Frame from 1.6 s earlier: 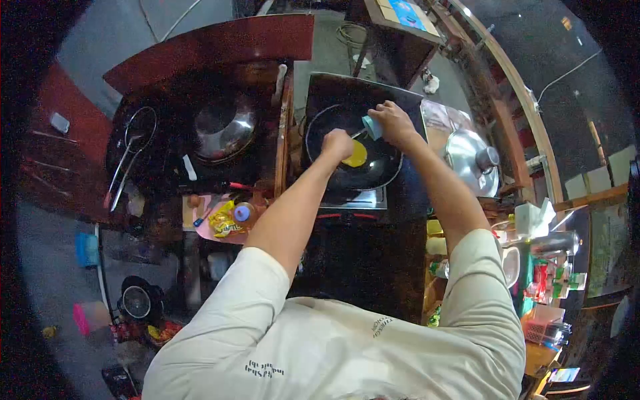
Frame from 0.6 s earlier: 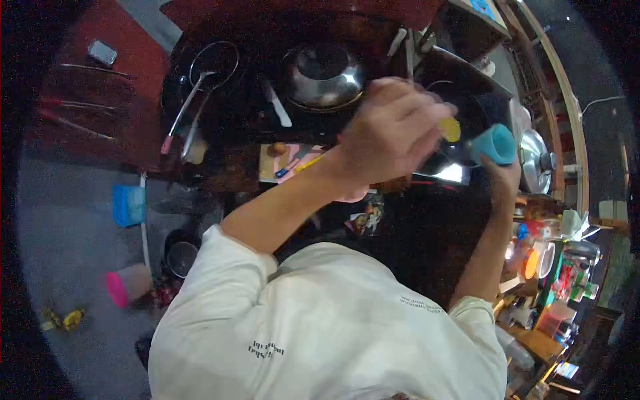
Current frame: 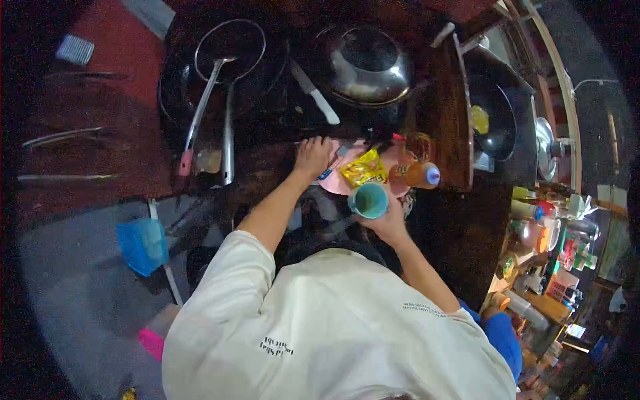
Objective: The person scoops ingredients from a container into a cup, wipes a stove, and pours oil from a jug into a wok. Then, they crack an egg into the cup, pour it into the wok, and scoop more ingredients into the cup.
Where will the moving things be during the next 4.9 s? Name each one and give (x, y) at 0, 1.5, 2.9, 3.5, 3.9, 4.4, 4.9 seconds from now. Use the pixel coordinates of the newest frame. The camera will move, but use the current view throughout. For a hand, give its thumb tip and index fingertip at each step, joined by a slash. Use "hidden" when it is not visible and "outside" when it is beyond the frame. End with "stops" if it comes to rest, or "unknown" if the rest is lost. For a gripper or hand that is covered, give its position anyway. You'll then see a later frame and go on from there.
small teal plastic cup: (369, 200) hidden hidden hidden hidden (277, 163) (277, 163)
left hand: (328, 153)/(325, 144) (271, 168)/(265, 153) (270, 163)/(263, 143) (270, 166)/(264, 147) (270, 166)/(265, 147) (265, 168)/(264, 148) (264, 174)/(265, 158)
right hand: (357, 218)/(369, 187) (282, 169)/(273, 152) (275, 164)/(273, 145) (273, 165)/(271, 147) (275, 164)/(272, 147) (279, 166)/(273, 150) (284, 170)/(271, 152)

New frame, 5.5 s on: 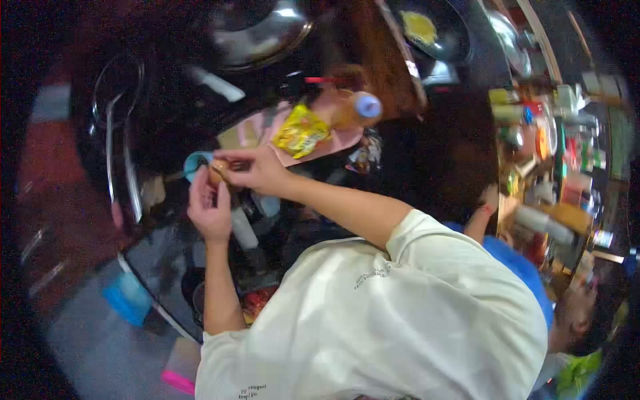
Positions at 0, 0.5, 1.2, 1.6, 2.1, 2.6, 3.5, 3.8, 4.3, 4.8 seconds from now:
brown egg: (216, 171) (378, 149) hidden hidden hidden hidden hidden hidden hidden hidden
plastic jar of pale seasoning powder: hidden hidden hidden hidden hidden (605, 295) (598, 296) (597, 296) (593, 296) (612, 269)
orange jar lid: hidden hidden hidden hidden hidden (608, 297) (602, 298) (600, 298) (596, 299) (615, 272)
left hand: (221, 181)/(201, 165) (382, 151)/(380, 142) (363, 129)/(359, 127) (387, 145)/(377, 127) (356, 188)/(352, 175) (384, 185)/(376, 170) (473, 178)/(465, 163) (498, 170)/(493, 157) (507, 181)/(501, 165) (523, 189)/(517, 172)
right hand: (225, 177)/(218, 156) (383, 146)/(378, 142) (394, 135)/(394, 132) (460, 131)/(460, 129) (530, 148)/(529, 150) (569, 212)/(571, 214) (593, 288)/(586, 301) (594, 285)/(589, 303) (593, 283)/(594, 297) (605, 258)/(611, 265)

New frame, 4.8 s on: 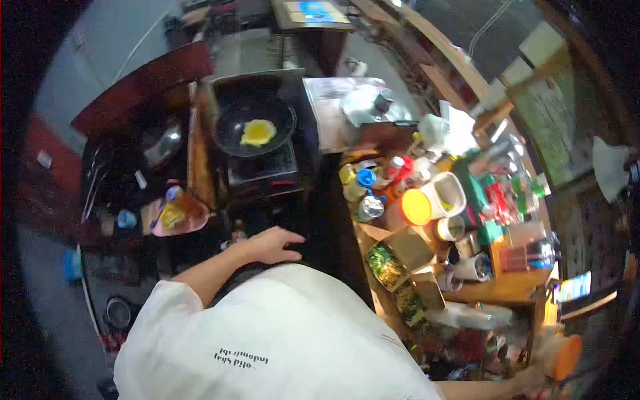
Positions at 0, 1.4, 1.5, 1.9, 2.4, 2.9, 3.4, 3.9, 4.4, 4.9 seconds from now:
plastic jar of pale seasoning powder: (552, 357) (112, 210) (112, 205) (119, 205) (116, 201) (110, 202) (109, 207) (111, 208) (105, 211) (105, 211)
orange jar lid: (567, 357) (104, 202) (105, 198) (104, 197) (111, 200) hidden hidden hidden hidden hidden
small dark seasoning spoon: hidden hidden hidden hidden (130, 207) (117, 207) (119, 212) (114, 212) (114, 216) (111, 216)
left hand: (298, 257)/(301, 240) (131, 215)/(125, 198) (133, 208)/(124, 196) (134, 209)/(127, 187) (118, 188)/(130, 195) (115, 212)/(113, 207) (118, 215)/(116, 213) (110, 214)/(111, 213) (109, 220)/(111, 220) (105, 220)/(108, 220)
right hand: (546, 333)/(575, 334) (126, 223)/(132, 203) (124, 219)/(131, 201) (127, 215)/(135, 194) (126, 217)/(137, 192) (127, 217)/(134, 192) (125, 221)/(130, 198) (127, 225)/(132, 199) stops

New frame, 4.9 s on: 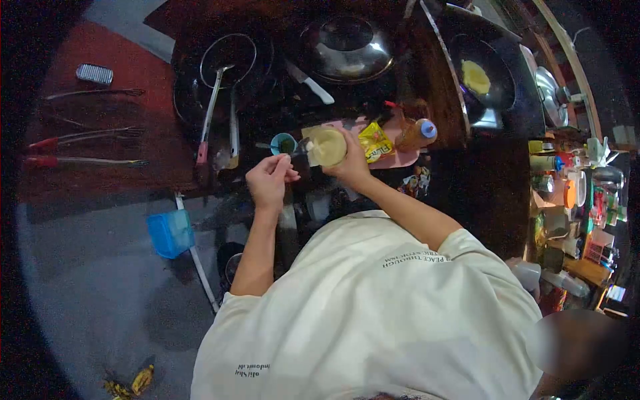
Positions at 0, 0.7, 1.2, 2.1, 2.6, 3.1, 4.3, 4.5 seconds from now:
plastic jar of pale seasoning powder: (327, 147) (334, 152) (331, 151) (324, 146) (331, 150) (334, 147) (557, 213) (576, 229)
orange jar lid: hidden hidden hidden hidden hidden hidden (577, 214) (590, 228)
small dark seasoning spoon: (302, 149) (273, 148) (272, 147) (302, 146) (274, 147) (326, 143) hidden hidden
left hand: (288, 157)/(289, 156) (264, 156)/(264, 154) (263, 158)/(264, 156) (293, 153)/(292, 150) (268, 156)/(266, 151) (320, 148)/(318, 140) (560, 231)/(578, 216) (575, 236)/(586, 219)
right hand: (324, 168)/(335, 129) (329, 170)/(342, 135) (327, 171)/(339, 134) (319, 164)/(333, 126) (328, 169)/(339, 133) (328, 169)/(339, 129) (538, 197)/(562, 187) (558, 212)/(581, 206)

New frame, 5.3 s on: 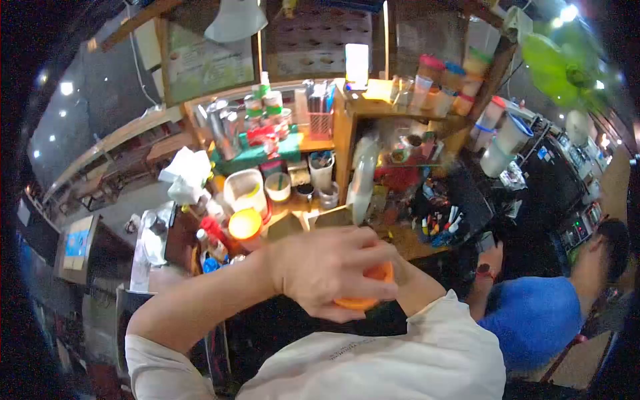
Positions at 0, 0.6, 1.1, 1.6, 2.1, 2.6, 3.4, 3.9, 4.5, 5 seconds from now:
plastic jar of pale seasoning powder: (368, 283) (467, 54) (463, 58) hidden hidden hidden hidden hidden hidden hidden
orange jar lid: (364, 284) (469, 45) (464, 49) hidden hidden hidden hidden hidden hidden hidden
metal spatula with pink handle: hidden hidden hidden hidden hidden hidden (154, 378) (177, 376) (175, 372) (173, 363)
left hand: (357, 313)/(392, 294) (293, 283)/(299, 246) (266, 313)/(257, 285) unknown
right hand: (349, 247)/(339, 211) (455, 46)/(465, 43) (452, 58)/(455, 52) unknown

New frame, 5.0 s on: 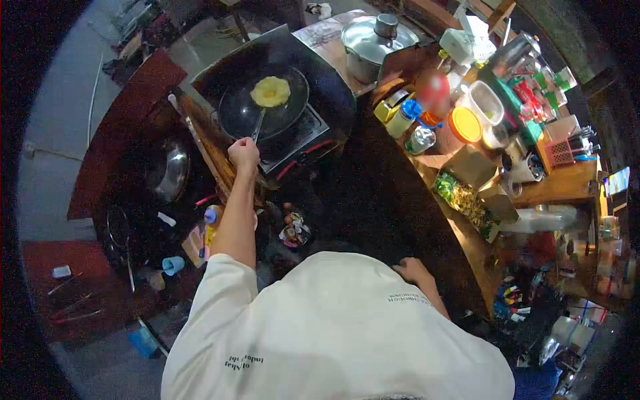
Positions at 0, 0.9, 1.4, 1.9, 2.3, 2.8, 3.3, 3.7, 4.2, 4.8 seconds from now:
small teal plastic cup: (173, 265) (173, 265) (173, 265) (173, 265) (173, 265) (175, 261) (185, 251) (186, 247) (183, 247) (181, 248)
metal spoon: (158, 272) (158, 272) (158, 272) (158, 272) (163, 274) (167, 265) (167, 259) (178, 254) (184, 253) hidden
metal spatula with pink handle: (258, 125) (243, 134) (257, 128) stops
left hand: (250, 140)/(252, 140) (227, 154)/(224, 153) (245, 148)/(248, 149) (167, 277)/(162, 275) (160, 272)/(160, 275) (167, 270)/(167, 268) (167, 258)/(168, 256) (177, 258)/(174, 253) stops
right hand: (394, 270)/(401, 266) (389, 256)/(396, 250) (369, 236)/(375, 227) (314, 255)/(318, 247) (180, 279)/(171, 256) (177, 270)/(167, 253) (185, 262)/(179, 244) (187, 258)/(181, 239) (186, 258)/(177, 242) (181, 260)/(174, 242)

